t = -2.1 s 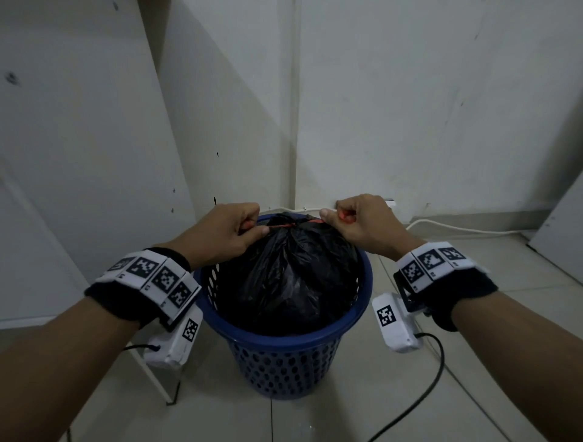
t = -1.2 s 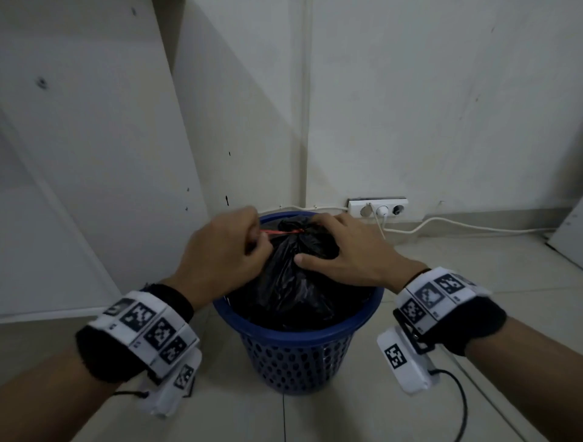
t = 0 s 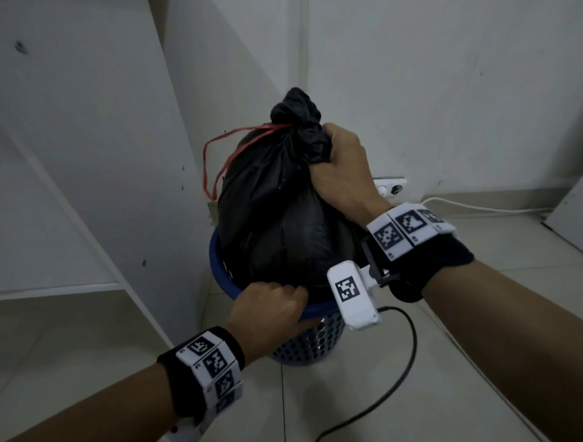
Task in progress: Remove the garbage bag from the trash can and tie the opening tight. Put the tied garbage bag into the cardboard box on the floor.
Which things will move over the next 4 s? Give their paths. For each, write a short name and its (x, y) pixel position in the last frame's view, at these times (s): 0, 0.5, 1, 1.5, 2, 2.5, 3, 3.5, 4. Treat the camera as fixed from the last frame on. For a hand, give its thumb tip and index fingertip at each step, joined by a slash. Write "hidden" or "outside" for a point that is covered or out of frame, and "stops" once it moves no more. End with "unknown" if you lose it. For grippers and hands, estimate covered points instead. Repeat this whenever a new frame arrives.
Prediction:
full black garbage bag with red drawstring: (278, 210) (283, 145) outside hidden hidden hidden hidden hidden hidden
left hand: (316, 323)/(285, 318) (315, 285)/(300, 289) unknown
right hand: (309, 151)/(323, 159) (304, 102)/(299, 102) unknown

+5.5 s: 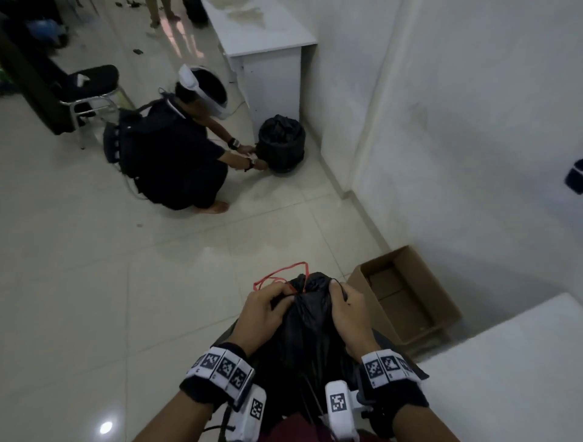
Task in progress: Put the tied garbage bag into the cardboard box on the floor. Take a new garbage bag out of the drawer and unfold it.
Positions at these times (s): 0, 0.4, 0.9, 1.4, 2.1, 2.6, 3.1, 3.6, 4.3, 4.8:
full black garbage bag with red drawstring: (305, 339) (322, 293) (373, 276) (409, 281) (395, 287) (392, 298) (396, 302) stops
left hand: (293, 298)/(293, 302) (326, 248)/(324, 249) (388, 245)/(384, 243) (418, 256)/(415, 254) (399, 269)/(399, 266) (367, 285)/(379, 284) (379, 264)/(380, 267) (404, 240)/(405, 245) (360, 240)/(355, 243) (357, 296)/(350, 293)
right hand: (333, 281)/(331, 304) (366, 253)/(355, 266) (421, 258)/(416, 264) (451, 268)/(443, 272) (423, 270)/(419, 273) (386, 288)/(394, 283) (408, 271)/(408, 275) (449, 264)/(442, 262) (355, 341)/(350, 336) (243, 407)/(243, 398)

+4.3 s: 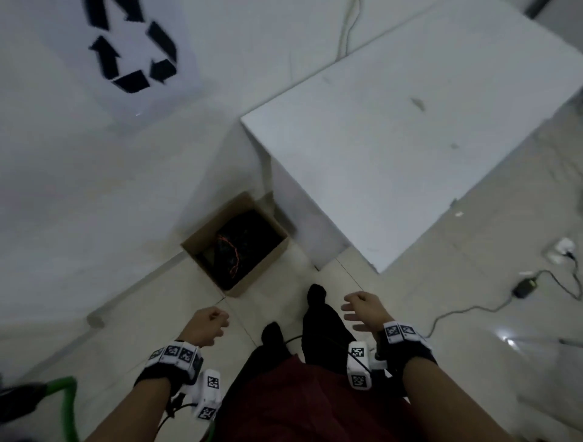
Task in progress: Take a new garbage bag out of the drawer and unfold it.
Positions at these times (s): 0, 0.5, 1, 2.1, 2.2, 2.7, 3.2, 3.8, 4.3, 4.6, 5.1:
left hand: (227, 314)/(229, 319) (300, 305)/(298, 313) (402, 323)/(393, 325) (497, 220)/(499, 221) (494, 221)/(499, 220) (564, 171)/(560, 170) (572, 96)/(571, 100) (532, 105)/(534, 109) (562, 111)/(562, 118) (550, 117)/(539, 124) (547, 121)/(543, 123)
right hand: (353, 301)/(347, 305) (449, 399)/(440, 402) outside outside outside outside outside outside/(575, 60) (574, 76)/(556, 67) stops

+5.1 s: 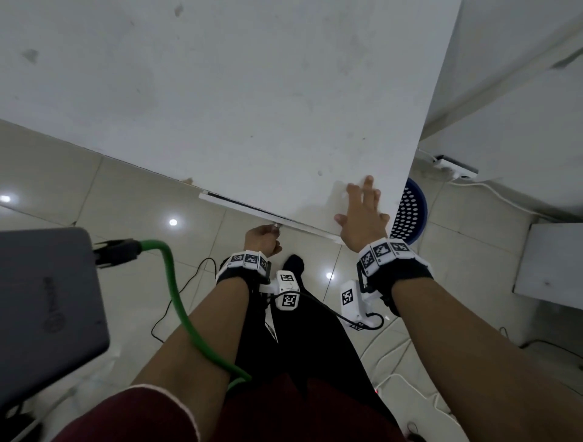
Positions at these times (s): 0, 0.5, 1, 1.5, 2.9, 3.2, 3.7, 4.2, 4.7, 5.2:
new empty black garbage bag: hidden (279, 234) (281, 240) (285, 240) (354, 201) (369, 210) (369, 212) (375, 235) (431, 266) outside
white desk drawer: (273, 217) (261, 235) (257, 239) (258, 237) (271, 226) (277, 216) (278, 216) (261, 209) stops
left hand: (277, 230)/(279, 231) (256, 268)/(256, 267) (251, 274)/(253, 269) (254, 272)/(256, 268) (261, 211)/(279, 234) (275, 195)/(281, 217) (280, 198)/(285, 219) (371, 237)/(364, 241) (444, 281)/(429, 229) (562, 204)/(563, 162)
right hand: (344, 218)/(349, 187) (306, 257)/(298, 244) (291, 264)/(288, 238) (293, 264)/(288, 242) (350, 237)/(337, 203) (361, 243)/(348, 210) (362, 245)/(349, 214) (362, 262)/(355, 256) (464, 290)/(440, 265) outside

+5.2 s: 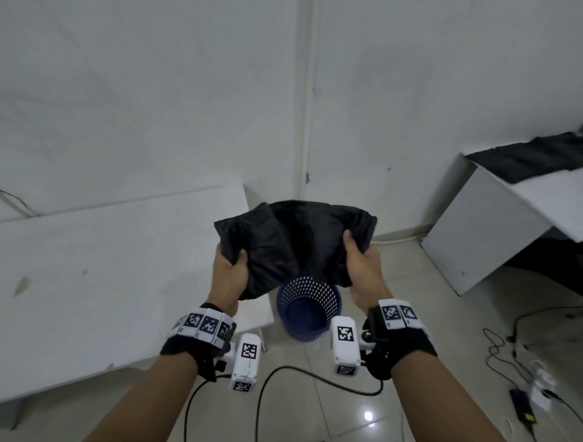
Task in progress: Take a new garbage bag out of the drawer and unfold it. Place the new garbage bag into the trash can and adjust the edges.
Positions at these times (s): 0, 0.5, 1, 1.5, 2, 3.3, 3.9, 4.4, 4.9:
new empty black garbage bag: (296, 242) (359, 245) (365, 222) (355, 234) (338, 259) (311, 285) (308, 291) (311, 287) (310, 293)
left hand: (245, 247)/(239, 235) (332, 225)/(329, 224) (348, 214)/(349, 220) (312, 248)/(306, 248) (316, 289)/(309, 263) (303, 276)/(300, 275) (297, 273)/(285, 272) (304, 281)/(290, 270) (312, 274)/(308, 273)
right hand: (346, 231)/(339, 235) (383, 222)/(373, 226) (380, 205)/(379, 206) (388, 208)/(387, 208) (354, 234)/(352, 234) (316, 272)/(318, 268) (310, 276)/(309, 282) (315, 260)/(312, 262) (309, 270)/(304, 270)

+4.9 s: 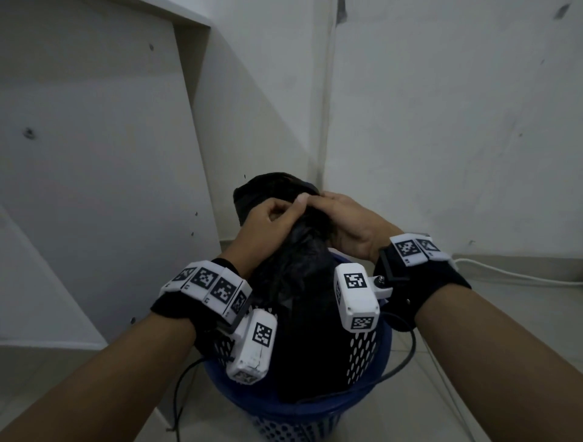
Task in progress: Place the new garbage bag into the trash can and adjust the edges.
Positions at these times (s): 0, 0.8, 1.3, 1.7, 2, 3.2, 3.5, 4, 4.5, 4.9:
new empty black garbage bag: (296, 269) (298, 263) (315, 258) (317, 272) (305, 268) (293, 297) (303, 298) (294, 258) (296, 274) (294, 275)
left hand: (306, 198)/(300, 209) (289, 209)/(285, 203) (254, 212)/(245, 211) (283, 255)/(263, 234) (250, 249)/(229, 216) (238, 295)/(241, 276) (261, 393)/(264, 340) (265, 306)/(251, 300) (241, 340)/(251, 335) (276, 314)/(272, 300)
right hand: (303, 196)/(293, 201) (322, 235)/(353, 225) (380, 229)/(375, 226) (329, 228)/(342, 217) (362, 239)/(371, 223) (338, 338)/(330, 289) (385, 402)/(337, 335) (336, 313)/(346, 309) (340, 342)/(335, 335) (327, 321)/(349, 320)

